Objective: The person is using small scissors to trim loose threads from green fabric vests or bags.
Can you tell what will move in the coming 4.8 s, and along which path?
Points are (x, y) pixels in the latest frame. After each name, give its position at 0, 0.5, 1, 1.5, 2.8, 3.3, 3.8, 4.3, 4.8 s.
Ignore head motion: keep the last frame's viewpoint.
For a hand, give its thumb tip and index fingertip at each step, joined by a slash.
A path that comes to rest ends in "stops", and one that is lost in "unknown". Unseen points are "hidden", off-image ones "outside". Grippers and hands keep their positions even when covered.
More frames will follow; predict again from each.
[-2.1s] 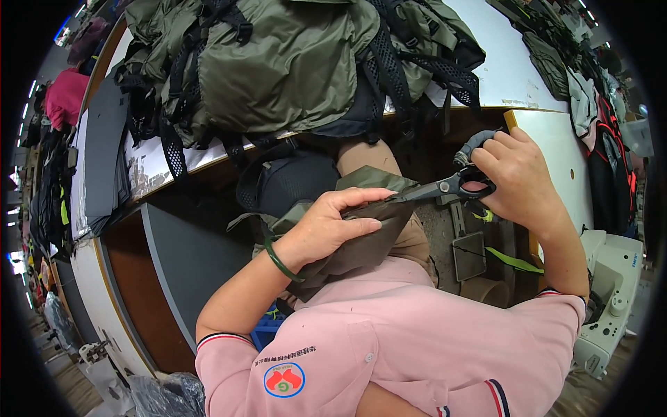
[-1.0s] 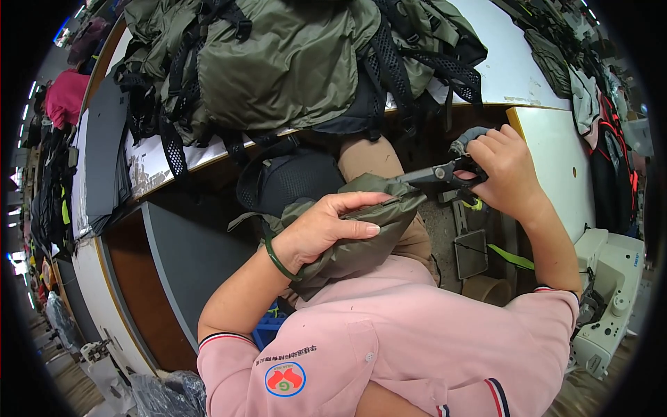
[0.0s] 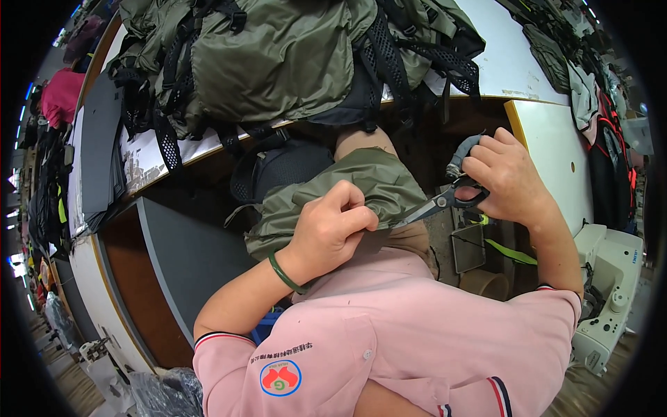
black-handled scissors: (443, 200) (445, 193) (425, 173) (427, 157) (424, 194) (424, 197) (428, 200) (429, 204) (418, 199)
olive green fabric bag piece with cord: (344, 206) (341, 207) (340, 225) (344, 217) (348, 219) (349, 221) (356, 203) (361, 204) (355, 216)
left hand: (354, 228)/(369, 227) (356, 224)/(368, 221) (365, 229)/(360, 210) (368, 217)/(351, 203) (373, 222)/(353, 215) (372, 226)/(353, 219) (367, 226)/(353, 225) (368, 230)/(356, 231) (339, 231)/(333, 220)
right hand: (468, 192)/(478, 177) (455, 201)/(472, 178) (422, 209)/(436, 191) (426, 201)/(440, 188) (451, 201)/(461, 175) (450, 210)/(462, 178) (452, 221)/(471, 187) (456, 220)/(471, 188) (426, 215)/(437, 197)

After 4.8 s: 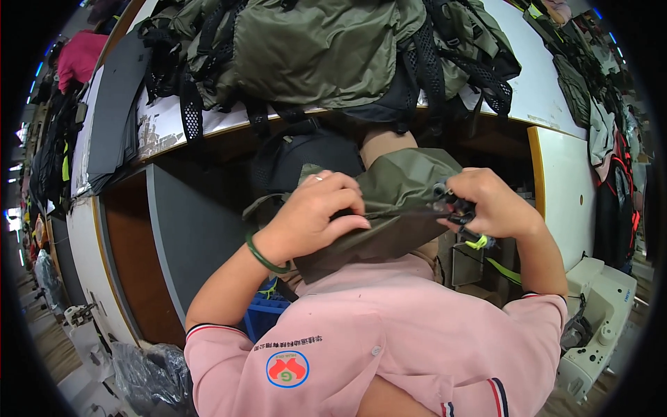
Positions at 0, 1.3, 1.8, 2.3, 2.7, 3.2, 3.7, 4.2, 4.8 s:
black-handled scissors: (443, 206) (447, 191) (398, 153) (420, 187) (445, 188) (436, 189) (448, 168) (439, 204) (440, 204)
olive green fabric bag piece with cord: (380, 214) (372, 213) (364, 222) (367, 224) (374, 219) (373, 221) (372, 222) (377, 223) (379, 224)
left hand: (362, 227)/(358, 215) (335, 221)/(339, 223) (355, 231)/(359, 214) (351, 230)/(373, 201) (354, 229)/(379, 195) (357, 229)/(381, 193) (357, 228)/(382, 197) (359, 240)/(381, 212) (363, 240)/(383, 213)
right hand: (448, 223)/(461, 207) (442, 214)/(464, 190) (389, 204)/(393, 186) (438, 189)/(452, 169) (474, 187)/(490, 172) (467, 179)/(480, 168) (466, 183)/(486, 168) (459, 227)/(477, 195) (459, 226)/(479, 196)

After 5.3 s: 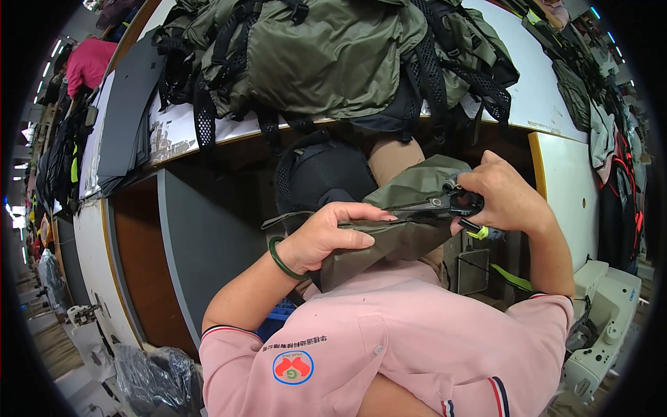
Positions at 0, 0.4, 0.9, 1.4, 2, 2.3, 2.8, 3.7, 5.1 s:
black-handled scissors: (440, 204) (429, 193) (425, 184) (447, 203) (434, 210) (437, 203) (433, 217) (445, 219) outside
olive green fabric bag piece with cord: (386, 227) (391, 227) (388, 224) (391, 212) (388, 211) (388, 212) (402, 209) hidden hidden
left hand: (373, 245)/(391, 217) (386, 240)/(401, 210) (368, 232)/(358, 212) (341, 236)/(331, 248) (348, 236)/(334, 247) (349, 239)/(335, 249) (375, 236)/(379, 220) unknown
right hand: (459, 235)/(477, 202) (432, 231)/(450, 198) (423, 220)/(431, 214) (450, 216)/(473, 200) (455, 205)/(467, 190) (456, 206)/(470, 188) (430, 231)/(442, 218) (460, 220)/(478, 204) (388, 14)/(398, 4)

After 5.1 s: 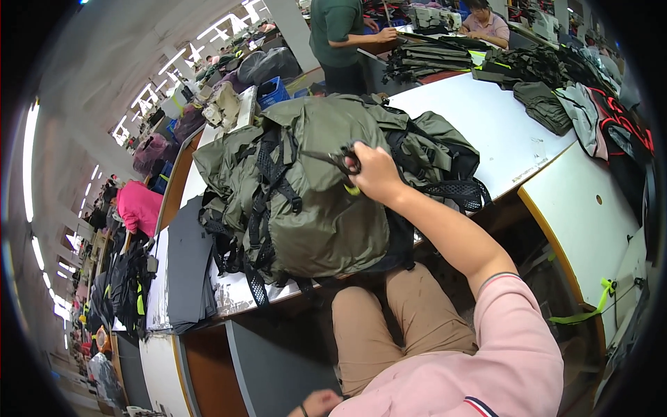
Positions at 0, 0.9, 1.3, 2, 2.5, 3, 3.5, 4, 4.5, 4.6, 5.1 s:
black-handled scissors: (340, 161) (412, 334) (439, 243) (440, 244) (427, 270) (432, 295) (439, 273) (439, 258) (413, 281) (418, 275) (456, 271)
olive green fabric bag piece: (325, 214) (366, 268) (359, 306) (356, 316) (369, 308) (375, 317) (386, 331) stops
left hand: (342, 390)/(341, 391) (350, 271)/(350, 243) (296, 344)/(294, 302) (323, 359)/(321, 336) (332, 317)/(329, 307) (344, 290)/(342, 287) (390, 304)/(388, 302) (397, 312)/(384, 303) (405, 313)/(399, 304) (404, 312)/(402, 299) (397, 314)/(405, 298)
right hand: (361, 174)/(363, 164) (408, 353)/(408, 336) (416, 253)/(418, 247) (406, 276)/(414, 262) (403, 300)/(406, 272) (412, 314)/(422, 299) (424, 298)/(434, 278) (421, 293)/(427, 280) (412, 299)/(419, 280) (417, 292)/(423, 276) (473, 265)/(479, 248)

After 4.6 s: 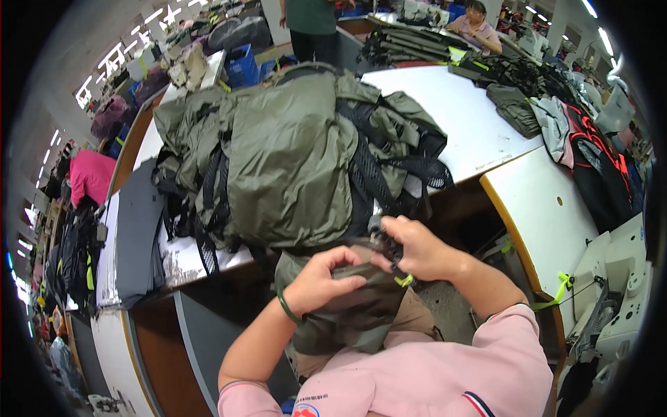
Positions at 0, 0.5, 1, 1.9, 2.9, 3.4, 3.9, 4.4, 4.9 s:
black-handled scissors: (379, 244) (418, 243) (413, 245) (412, 247) (418, 261) (417, 267) (422, 259) (405, 265) (404, 269)
olive green fabric bag piece: (346, 300) (349, 305) (350, 307) (351, 309) (339, 282) (341, 287) (340, 289) (345, 307) (348, 311)
left hand: (364, 283)/(361, 269) (357, 285)/(365, 269) (363, 292)/(372, 277) (364, 296)/(375, 283) (351, 300)/(352, 302) (353, 305)/(359, 302) (355, 304)/(359, 302) (351, 303)/(340, 290) (363, 311)/(355, 302)
right hand: (378, 262)/(385, 245) (436, 238)/(444, 220) (433, 235)/(437, 217) (429, 229)/(438, 216) (435, 268)/(446, 245) (441, 258)/(447, 246) (442, 262)/(453, 245) (399, 285)/(404, 266) (403, 292)/(410, 266)

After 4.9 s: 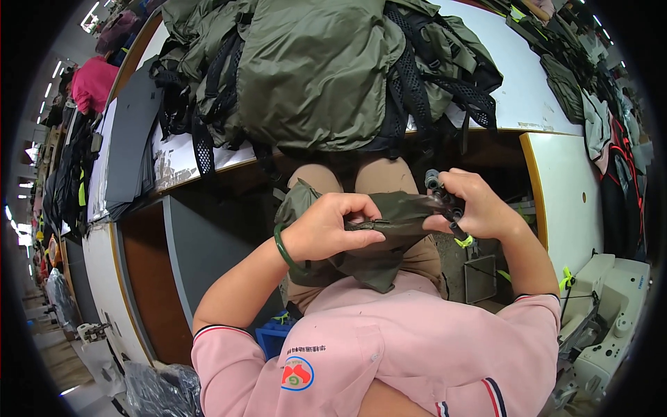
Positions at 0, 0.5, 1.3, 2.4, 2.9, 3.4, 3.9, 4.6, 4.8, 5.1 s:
black-handled scissors: (438, 201) (428, 213) (427, 201) (416, 232) (416, 238) (429, 231) (411, 231) (402, 232) stops
olive green fabric bag piece: (363, 238) (359, 241) (357, 241) (350, 219) (350, 220) (353, 235) (347, 234) stops
left hand: (380, 241)/(372, 227) (383, 242)/(376, 231) (380, 229)/(374, 230) (356, 237)/(354, 242) (347, 245)/(346, 244) (310, 227)/(310, 219) (316, 253)/(320, 256) (323, 252)/(326, 255) stops
right hand: (430, 229)/(444, 200) (444, 237)/(463, 208) (417, 231)/(424, 215) (406, 253)/(414, 233) (411, 254)/(418, 233) (433, 243)/(434, 228) (424, 238)/(437, 217) stops

